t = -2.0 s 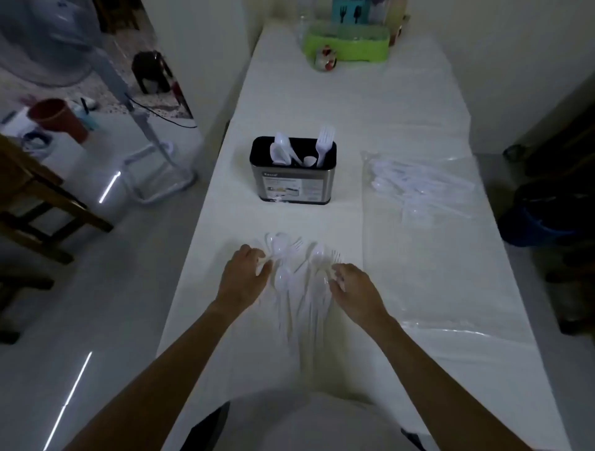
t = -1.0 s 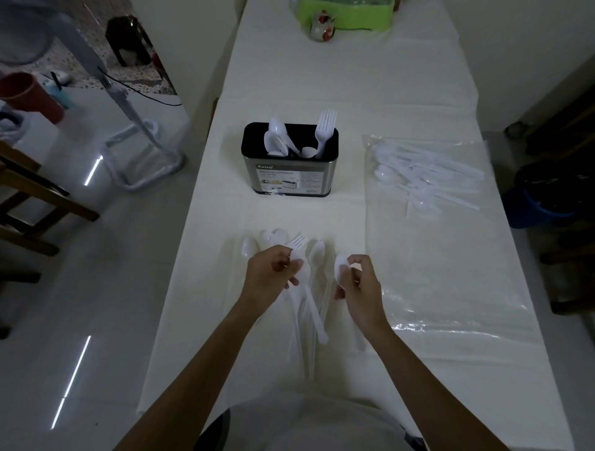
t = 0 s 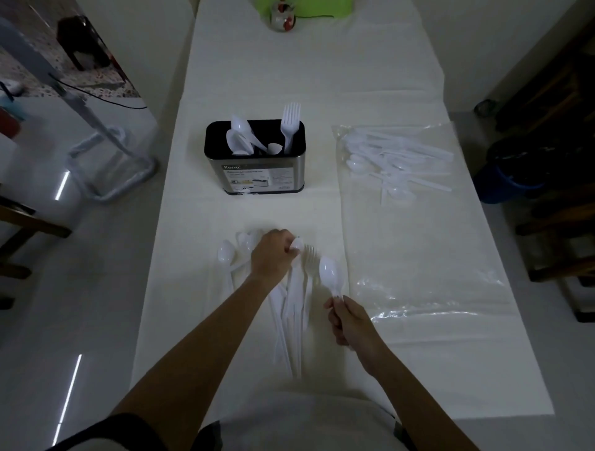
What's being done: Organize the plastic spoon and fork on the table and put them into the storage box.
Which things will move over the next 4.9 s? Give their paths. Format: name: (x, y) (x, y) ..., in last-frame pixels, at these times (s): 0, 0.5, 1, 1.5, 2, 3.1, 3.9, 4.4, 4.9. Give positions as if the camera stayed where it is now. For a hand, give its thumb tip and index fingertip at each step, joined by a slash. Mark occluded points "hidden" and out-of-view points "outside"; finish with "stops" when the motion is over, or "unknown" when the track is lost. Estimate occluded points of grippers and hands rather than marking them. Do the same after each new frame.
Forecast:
bunch of white plastic spoons: (333, 284) (320, 273) (319, 284) (315, 282) (294, 253) (314, 265) (294, 224) (299, 247) (309, 269)
left hand: (297, 248)/(295, 247) (298, 251)/(296, 252) (261, 250)/(259, 248) (235, 251)/(224, 251) (239, 231)/(242, 232) (263, 239)/(250, 242) (254, 203)/(246, 193) (264, 216)/(265, 220) (272, 219)/(284, 222)
right hand: (335, 299)/(324, 311) (325, 282)/(310, 294) (319, 302)/(312, 311) (315, 297)/(306, 306) (294, 266)/(287, 277) (312, 279)/(312, 292) (292, 238)/(283, 246) (299, 252)/(295, 269) (301, 268)/(289, 280)

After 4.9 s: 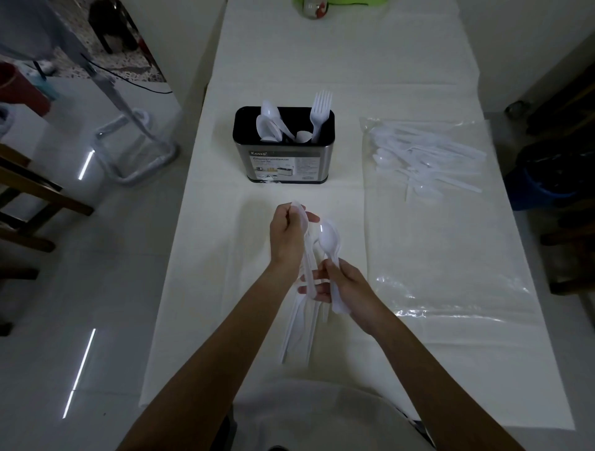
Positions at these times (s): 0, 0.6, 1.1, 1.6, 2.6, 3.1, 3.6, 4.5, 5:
bunch of white plastic spoons: (331, 260) (326, 256) (308, 238) (325, 95) (273, 99) (266, 118) stops
bunch of white plastic knives: (299, 330) (299, 330) (299, 330) (299, 330) (299, 330) (299, 330) (299, 330) (299, 330) (298, 290)
left hand: (297, 208)/(308, 212) (321, 224)/(329, 221) (320, 205)/(318, 194) (225, 105)/(231, 105) (235, 121)/(243, 117) (235, 120)/(246, 115) (234, 166)/(244, 163) (258, 280)/(254, 279) (297, 295)/(289, 294)
right hand: (322, 259)/(310, 270) (319, 256)/(317, 276) (298, 238)/(303, 248) (316, 88)/(317, 104) (273, 105)/(284, 114) (263, 110)/(263, 96) (320, 133)/(314, 120) (321, 310)/(337, 307) (311, 295)/(327, 298)

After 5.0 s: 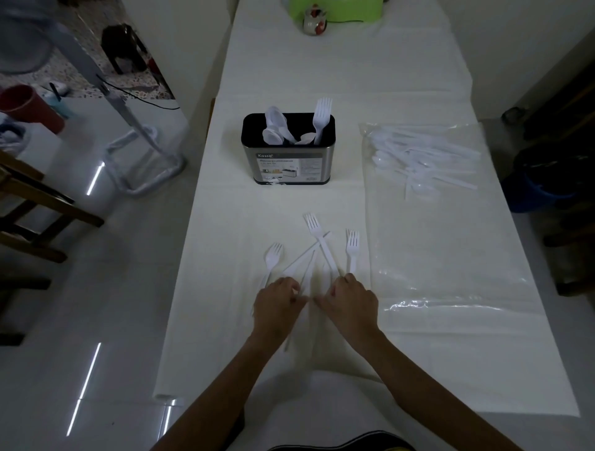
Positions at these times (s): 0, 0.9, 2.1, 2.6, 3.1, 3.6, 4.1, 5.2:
bunch of white plastic knives: (305, 288) (292, 282) (287, 267) (317, 257) (328, 279) (317, 259) (332, 278) (332, 80)
left hand: (305, 290)/(297, 290) (235, 284)/(238, 280) (270, 275)/(268, 275) (294, 246)/(292, 247) (322, 255)/(321, 234) (309, 239)/(303, 229) (332, 250)/(330, 244) (246, 128)/(244, 121)
right hand: (318, 290)/(333, 293) (301, 288)/(290, 279) (299, 253)/(302, 245) (316, 254)/(307, 267) (314, 305)/(328, 300) (330, 268)/(321, 286) (324, 283)/(321, 296) (313, 85)/(315, 94)

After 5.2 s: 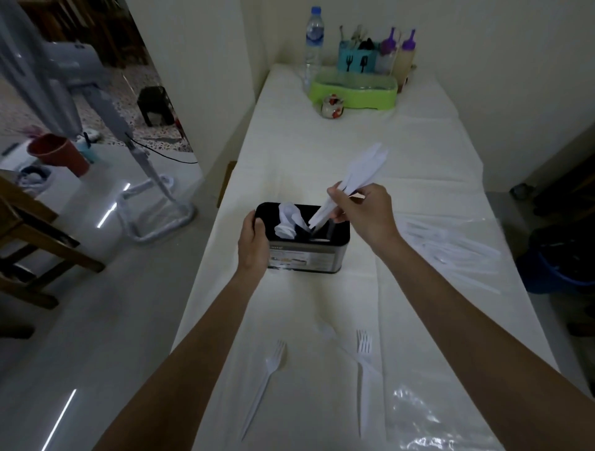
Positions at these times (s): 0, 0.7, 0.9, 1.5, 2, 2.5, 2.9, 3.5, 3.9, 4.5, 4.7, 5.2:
bunch of white plastic knives: (350, 186) (320, 222) (317, 230) (311, 215) (316, 210) stops
bunch of white plastic forks: (355, 363) (355, 363) (355, 363) (355, 363) (355, 363) (341, 351) (373, 378) (367, 391) (349, 402) (350, 393) (351, 397) (369, 244)
left hand: (257, 220)/(256, 210) (256, 226)/(257, 212) (256, 226)/(258, 213) (256, 226)/(256, 214) (253, 234)/(262, 228) (288, 356)/(272, 348) (277, 355)/(274, 353) (320, 356)/(318, 349) (338, 361)/(338, 360) (344, 368)/(344, 361) (348, 361)/(346, 358) (257, 232)/(261, 227)
right hand: (330, 190)/(331, 197) (307, 234)/(315, 205) (307, 259)/(312, 215) (307, 214)/(311, 210) (322, 217)/(342, 193) (338, 341)/(344, 338) (368, 374)/(374, 381) (358, 388)/(377, 412) (351, 411)/(358, 425) (345, 403)/(339, 420) (347, 391)/(349, 402) (368, 244)/(370, 254)

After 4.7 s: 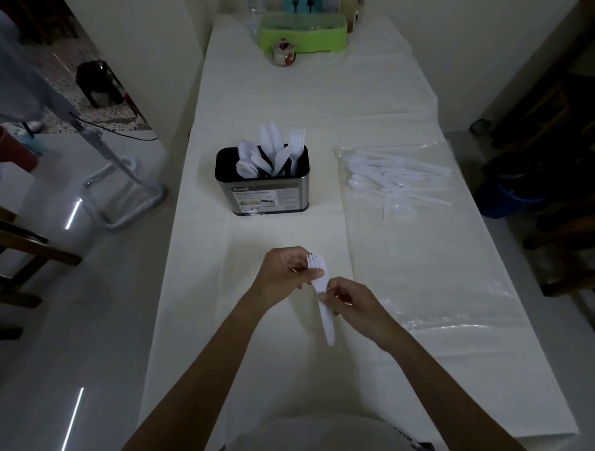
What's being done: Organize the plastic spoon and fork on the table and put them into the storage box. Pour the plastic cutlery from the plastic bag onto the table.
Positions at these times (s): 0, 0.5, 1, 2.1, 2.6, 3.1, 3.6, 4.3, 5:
bunch of white plastic forks: (323, 296) (322, 163) (297, 145) stops
clear plastic bag: (414, 234) (414, 234) (414, 234) (414, 234) (407, 233) (384, 249) (343, 263) (321, 274) (343, 286)
pile of mixed white plastic cutlery: (392, 179) (392, 179) (392, 179) (392, 179) (392, 179) (397, 192) (392, 216) (378, 228) (393, 258)
left hand: (319, 273)/(317, 270) (218, 170)/(222, 166) (221, 173)/(218, 161) (307, 252)/(298, 241) (371, 302)/(361, 298) (296, 298)/(309, 307) (278, 304)/(282, 309) (247, 302)/(250, 307) (250, 272)/(244, 282)
right hand: (320, 296)/(322, 303) (323, 165)/(325, 174) (296, 163)/(302, 164) (431, 256)/(441, 243) (494, 292)/(510, 289) (462, 337)/(453, 342) (388, 321)/(394, 348) (422, 227)/(429, 234) (454, 248)/(447, 263)

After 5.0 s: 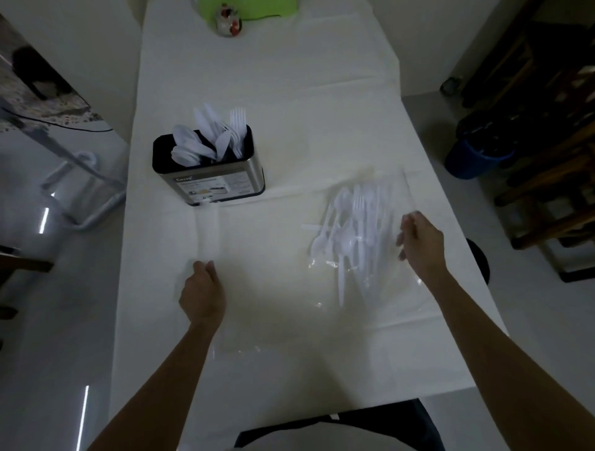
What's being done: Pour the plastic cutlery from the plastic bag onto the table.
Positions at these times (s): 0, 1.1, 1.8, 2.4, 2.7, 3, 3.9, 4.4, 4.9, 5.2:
clear plastic bag: (307, 265) (322, 261) (341, 232) (350, 259) (347, 280) (353, 277) (373, 262) (384, 263) (392, 263) (393, 259)
pile of mixed white plastic cutlery: (353, 232) (272, 251) (261, 251) (277, 287) (277, 285) (277, 280) (296, 273) (313, 264) (320, 255) (316, 252)
left hand: (207, 263)/(203, 274) (218, 259)/(228, 266) (228, 263)/(235, 266) (235, 266)/(240, 270) (240, 283)/(248, 277) (245, 289)/(252, 292) (268, 289)/(274, 292) (329, 318)/(297, 256) (322, 284)/(297, 249) (310, 285)/(294, 257)
right hand: (407, 217)/(402, 233) (415, 179)/(387, 174) (416, 128)/(401, 140) (430, 176)/(440, 182) (439, 212)/(483, 181) (299, 267)/(312, 264) (329, 285)/(337, 298) (347, 287)/(355, 301) (350, 283)/(358, 298) (351, 280)/(359, 295)

